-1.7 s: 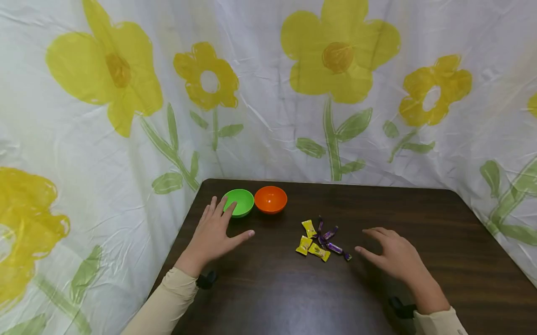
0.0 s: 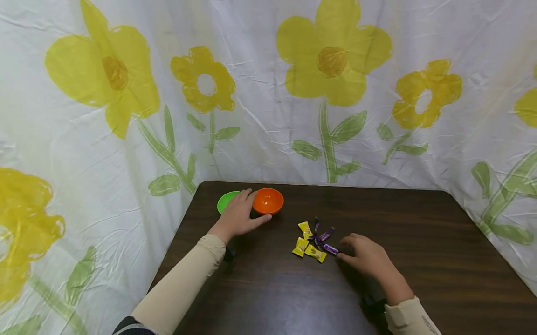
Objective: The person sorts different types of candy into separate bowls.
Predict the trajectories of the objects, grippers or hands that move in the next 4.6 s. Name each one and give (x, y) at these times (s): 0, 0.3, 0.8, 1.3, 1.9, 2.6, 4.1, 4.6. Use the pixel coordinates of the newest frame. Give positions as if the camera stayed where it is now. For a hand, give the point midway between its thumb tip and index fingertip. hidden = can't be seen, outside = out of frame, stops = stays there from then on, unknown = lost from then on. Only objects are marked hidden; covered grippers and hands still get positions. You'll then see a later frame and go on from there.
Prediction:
purple wrapped candy: (331, 249) (331, 249) (329, 248) (327, 248) (327, 247) (330, 241) (286, 200) (272, 205)
right hand: (335, 252) (333, 251) (330, 252) (328, 253) (328, 253) (331, 245) (283, 206) (272, 200)

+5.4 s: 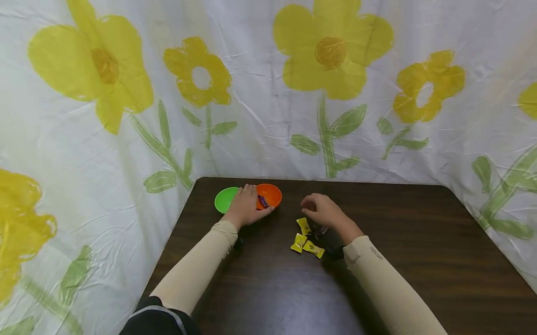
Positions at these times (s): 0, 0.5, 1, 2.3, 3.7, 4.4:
purple wrapped candy: (322, 230) (323, 229) (323, 229) (321, 232) (298, 221) (286, 204)
right hand: (298, 209) (311, 222) (320, 231) (317, 237) (297, 226) (283, 207)

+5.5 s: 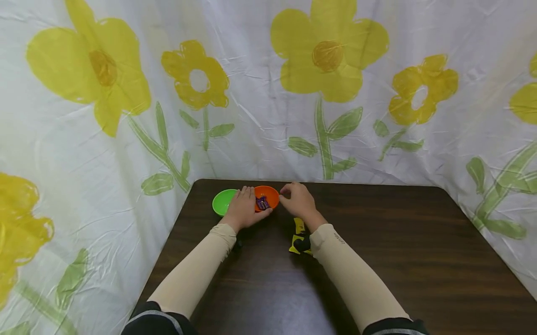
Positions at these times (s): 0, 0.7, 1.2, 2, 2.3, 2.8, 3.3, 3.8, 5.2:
right hand: (276, 196) (291, 205) (297, 217) (307, 225) (310, 229) (313, 231) (313, 233) (314, 233) (309, 234)

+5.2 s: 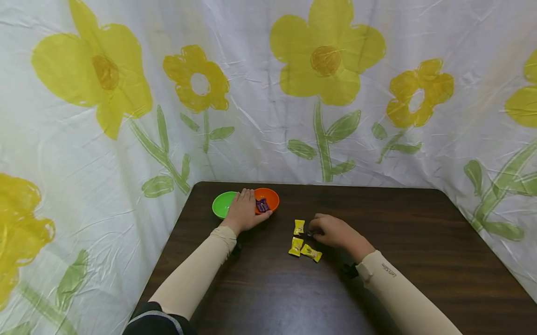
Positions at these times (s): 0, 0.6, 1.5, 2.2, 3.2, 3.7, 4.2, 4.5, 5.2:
purple wrapped candy: (310, 233) (302, 221) (285, 203) (275, 198) (272, 203) stops
right hand: (308, 236) (301, 225) (281, 206) (270, 201) (281, 207) (297, 232) (307, 252) (310, 255) (307, 260)

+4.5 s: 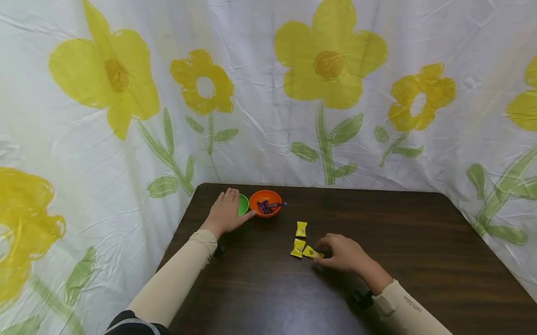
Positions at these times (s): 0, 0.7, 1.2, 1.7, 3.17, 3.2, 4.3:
yellow wrapped candy: (313, 254) (312, 254) (312, 256) (312, 256) (295, 243) (294, 242) (279, 231)
left hand: (243, 201) (227, 203) stops
right hand: (312, 257) (310, 261) (309, 261) (308, 261) (293, 248) (292, 247) (276, 235)

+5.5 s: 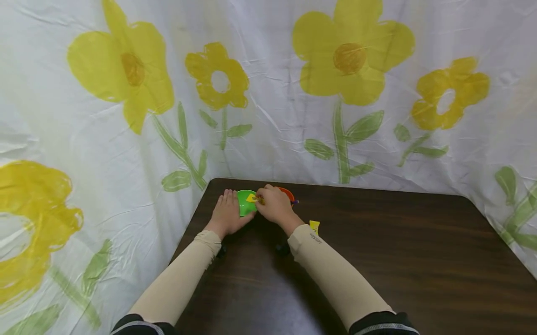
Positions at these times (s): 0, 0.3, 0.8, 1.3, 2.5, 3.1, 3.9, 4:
yellow wrapped candy: (254, 198) (253, 199) (243, 209) stops
right hand: (252, 201) (249, 199) (263, 200) (279, 209) (308, 248) (307, 253) stops

